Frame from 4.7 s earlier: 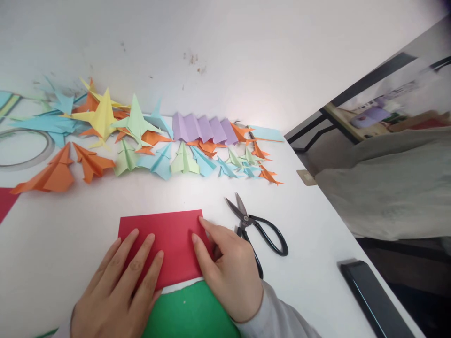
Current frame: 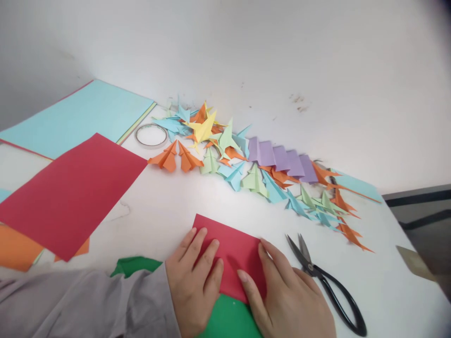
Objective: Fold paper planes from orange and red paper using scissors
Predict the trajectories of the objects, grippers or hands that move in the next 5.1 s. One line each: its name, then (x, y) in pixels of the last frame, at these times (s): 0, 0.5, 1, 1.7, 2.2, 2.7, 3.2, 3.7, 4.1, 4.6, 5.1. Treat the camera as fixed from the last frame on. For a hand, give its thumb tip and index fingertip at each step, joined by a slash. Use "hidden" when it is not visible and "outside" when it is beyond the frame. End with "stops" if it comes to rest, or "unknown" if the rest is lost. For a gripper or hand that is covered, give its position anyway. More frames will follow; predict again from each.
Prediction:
small folded red paper: (230, 257) (228, 257) (228, 257) (229, 256) (229, 257) (227, 256) (231, 256) (226, 252) stops
left hand: (217, 265)/(220, 263) (226, 278)/(236, 269) (222, 272)/(231, 265) (224, 273)/(230, 269) (221, 274)/(228, 267) (218, 272)/(225, 266) (228, 270)/(223, 257) (222, 259)/(227, 244) (208, 282)/(232, 264) (212, 281)/(231, 273) (212, 280)/(231, 275)
right hand: (241, 271)/(258, 247) (241, 272)/(257, 246) (240, 273)/(256, 246) (240, 273)/(256, 245) (239, 274)/(257, 246) (240, 274)/(257, 246) (241, 269)/(255, 242) (242, 261)/(253, 248) (249, 256)/(253, 247) (247, 256)/(253, 249) (215, 290)/(240, 245)

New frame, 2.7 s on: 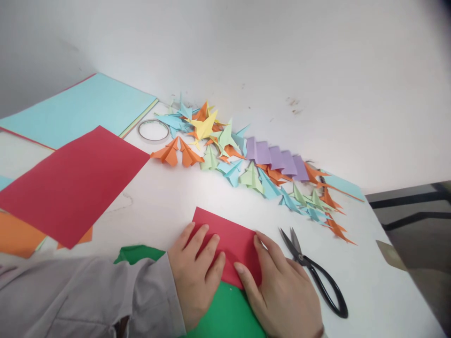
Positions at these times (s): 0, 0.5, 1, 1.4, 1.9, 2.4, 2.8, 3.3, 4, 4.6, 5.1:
left hand: (217, 260)/(223, 255) (227, 258)/(222, 247) (220, 249)/(225, 236) (207, 271)/(230, 254) (211, 270)/(228, 263) (210, 269)/(229, 265) (210, 271)/(228, 266) (210, 280)/(235, 278) (172, 264)/(192, 259) (176, 273)/(187, 272) (172, 263)/(172, 265)
right hand: (237, 262)/(254, 237) (239, 257)/(252, 234) (240, 249)/(250, 240) (246, 245)/(249, 239) (245, 245)/(250, 241) (214, 276)/(238, 236) (197, 283)/(230, 238) (199, 292)/(236, 243) (195, 292)/(227, 240) (234, 330)/(245, 280) (238, 293)/(243, 283)

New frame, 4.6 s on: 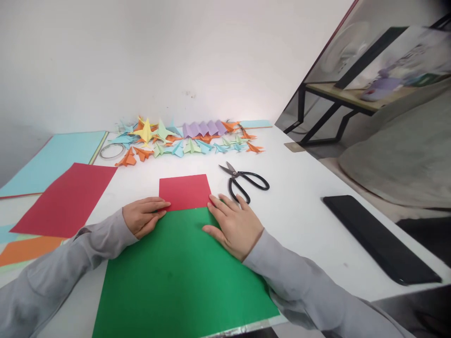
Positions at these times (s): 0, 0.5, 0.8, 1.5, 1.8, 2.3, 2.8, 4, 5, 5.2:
small folded red paper: (185, 192) (184, 194) (183, 191) (169, 180) (162, 174) (168, 181) (181, 173) (172, 175) (165, 181) (166, 183)
left hand: (157, 216)/(168, 218) (154, 213)/(156, 218) (176, 208)/(175, 209) (168, 189)/(172, 190) (159, 183)/(164, 184) (174, 193)/(177, 193) (150, 179)/(153, 181) (155, 177)/(162, 179) (160, 173)/(159, 171) (162, 174)/(160, 171)
right hand: (201, 225)/(207, 205) (203, 212)/(207, 207) (185, 210)/(189, 209) (190, 188)/(187, 187) (203, 174)/(197, 171) (182, 194)/(176, 194) (199, 181)/(188, 179) (197, 181)/(187, 179) (188, 177)/(189, 184) (186, 178)/(187, 186)

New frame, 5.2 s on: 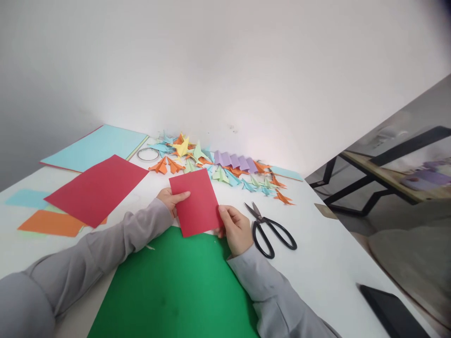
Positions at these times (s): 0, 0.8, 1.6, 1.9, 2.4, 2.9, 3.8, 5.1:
small folded red paper: (195, 202) (189, 201) (181, 188) (182, 189) (181, 189) (182, 191) (190, 198) (192, 204)
black-handled scissors: (268, 228) (268, 228) (265, 226) (255, 224) (256, 240) (244, 252) stops
left hand: (195, 191)/(192, 187) (189, 187)/(187, 186) (181, 185)/(178, 178) (182, 184)/(179, 179) (180, 181)/(178, 178) (180, 184)/(180, 180) (188, 196)/(189, 189) (194, 199)/(194, 193)
right hand: (219, 205)/(213, 212) (213, 210)/(221, 231) (260, 228)/(264, 215) (250, 225)/(260, 212) (274, 226)/(235, 220) (244, 221)/(209, 222) (248, 220)/(211, 216) (255, 234)/(218, 262)

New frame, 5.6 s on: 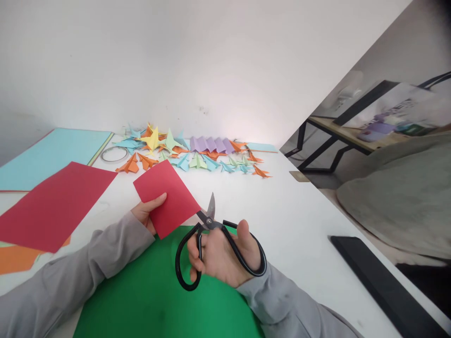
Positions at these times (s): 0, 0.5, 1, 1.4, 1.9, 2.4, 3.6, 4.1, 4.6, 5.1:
small folded red paper: (166, 199) (170, 200) (168, 199) (167, 198) (166, 196) (163, 193) (159, 190) (159, 190) (161, 192) (170, 202)
black-handled scissors: (217, 241) (217, 242) (219, 241) (220, 241) (220, 242) (221, 242) (225, 244) (221, 247) (221, 247) (221, 250)
left hand: (168, 195)/(171, 189) (171, 198)/(175, 191) (171, 196)/(173, 190) (170, 195)/(172, 184) (169, 193)/(173, 184) (165, 191)/(168, 180) (159, 187)/(160, 180) (160, 187)/(162, 181) (162, 189)/(164, 182) (172, 200)/(176, 195)
right hand: (242, 214)/(196, 239) (243, 211)/(198, 244) (245, 219)/(198, 248) (245, 211)/(197, 235) (245, 207)/(189, 213) (247, 207)/(189, 210) (246, 208)/(190, 206) (242, 209)/(186, 208) (239, 208)/(186, 213) (239, 208)/(191, 229)

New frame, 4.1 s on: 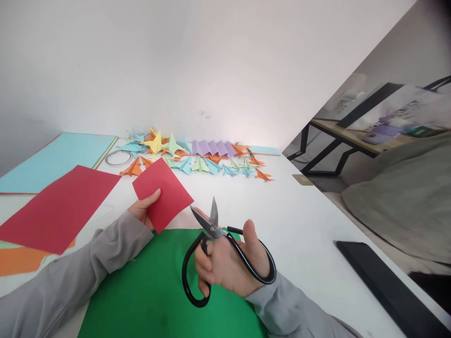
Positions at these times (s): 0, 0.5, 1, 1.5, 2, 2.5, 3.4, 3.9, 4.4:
small folded red paper: (162, 193) (164, 196) (173, 206) (175, 208) stops
left hand: (163, 190)/(165, 184) (165, 192)/(166, 185) (174, 203)/(179, 198) (176, 204)/(181, 201) (174, 204)/(179, 200) (177, 207)/(180, 203) (178, 208)/(179, 201) (177, 206)/(180, 200) (173, 204)/(176, 197)
right hand: (245, 213)/(189, 211) (241, 212)/(189, 216) (242, 212)/(193, 233) (244, 211)/(208, 246) (241, 207)/(197, 228) (241, 210)/(213, 260) (238, 210)/(211, 260) (240, 207)/(205, 235) (237, 209)/(193, 220)

